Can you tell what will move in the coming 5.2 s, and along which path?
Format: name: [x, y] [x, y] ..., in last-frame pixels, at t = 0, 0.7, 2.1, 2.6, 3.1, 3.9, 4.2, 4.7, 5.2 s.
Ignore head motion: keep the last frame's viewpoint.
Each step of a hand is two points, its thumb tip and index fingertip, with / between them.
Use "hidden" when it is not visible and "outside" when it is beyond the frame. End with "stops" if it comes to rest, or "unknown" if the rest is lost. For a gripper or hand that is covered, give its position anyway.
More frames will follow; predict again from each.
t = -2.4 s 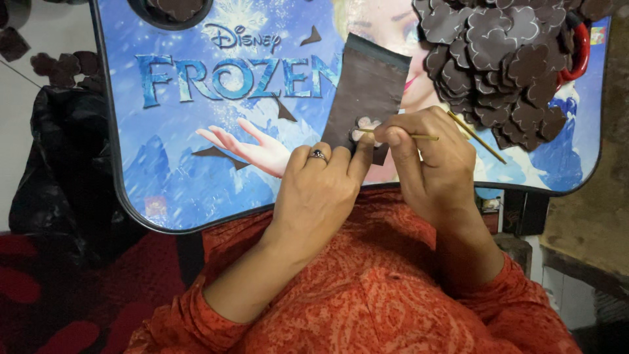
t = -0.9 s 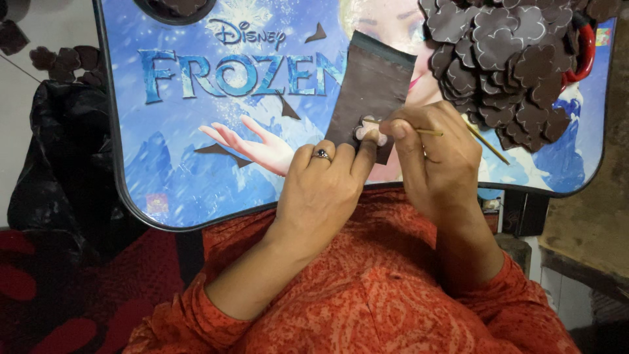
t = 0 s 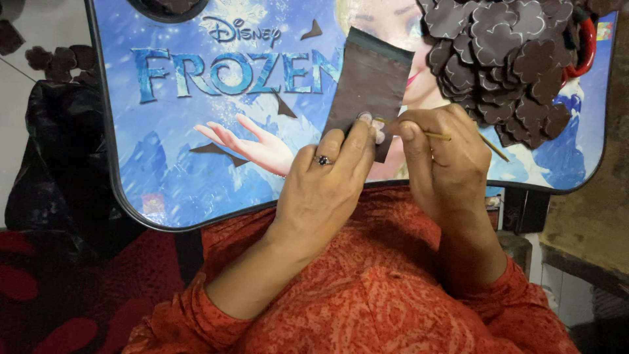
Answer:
thin gold pen refill: [413, 129] [426, 129] [414, 147] [405, 154] [407, 154] [415, 151] [397, 143] stops
right hand: [405, 122]/[398, 126] [416, 118]/[409, 130] [402, 136]/[399, 143] [392, 145]/[391, 150] [396, 143]/[394, 150] [402, 138]/[400, 144] [382, 137]/[383, 140] [382, 138]/[382, 142] [379, 138]/[378, 140]

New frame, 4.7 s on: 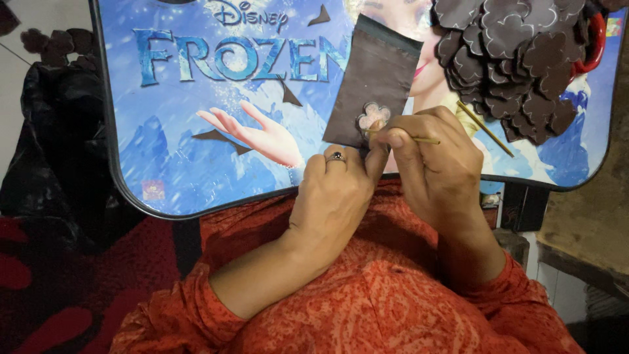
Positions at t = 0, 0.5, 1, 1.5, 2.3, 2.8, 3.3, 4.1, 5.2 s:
thin gold pen refill: [403, 136] [400, 137] [399, 139] [400, 141] [439, 123] [429, 123] [427, 124] [423, 125] [384, 116]
small pink flower template: [374, 118] [374, 118] [374, 118] [374, 118] [374, 118] [374, 118] [379, 120] [363, 116] [360, 106]
left hand: [357, 164]/[370, 128] [356, 164]/[370, 124] [357, 165]/[369, 131] [358, 163]/[370, 130] [356, 163]/[377, 120] [356, 164]/[377, 121] [379, 138]/[373, 94] [350, 113]/[343, 100] [224, 94]/[179, 50]
right hand: [389, 128]/[389, 132] [385, 128]/[384, 130] [386, 130]/[388, 133] [386, 132]/[390, 139] [432, 110]/[421, 123] [422, 111]/[416, 121] [458, 119]/[441, 119] [392, 130]/[403, 116] [364, 106]/[378, 98]

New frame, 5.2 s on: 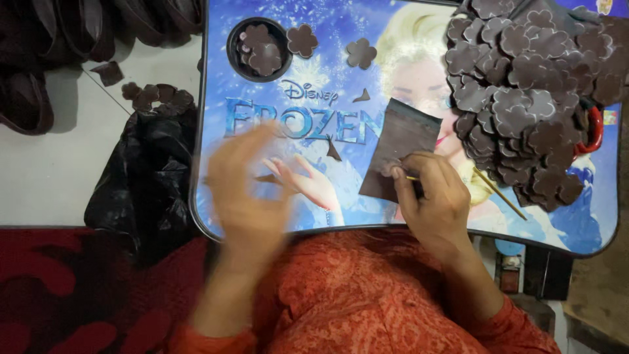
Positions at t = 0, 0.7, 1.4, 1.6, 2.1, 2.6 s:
left hand: [290, 154]/[267, 124] [182, 156]/[172, 154] [150, 171]/[141, 164] [151, 168]/[144, 163] [157, 172]/[148, 172] [167, 183]/[147, 185]

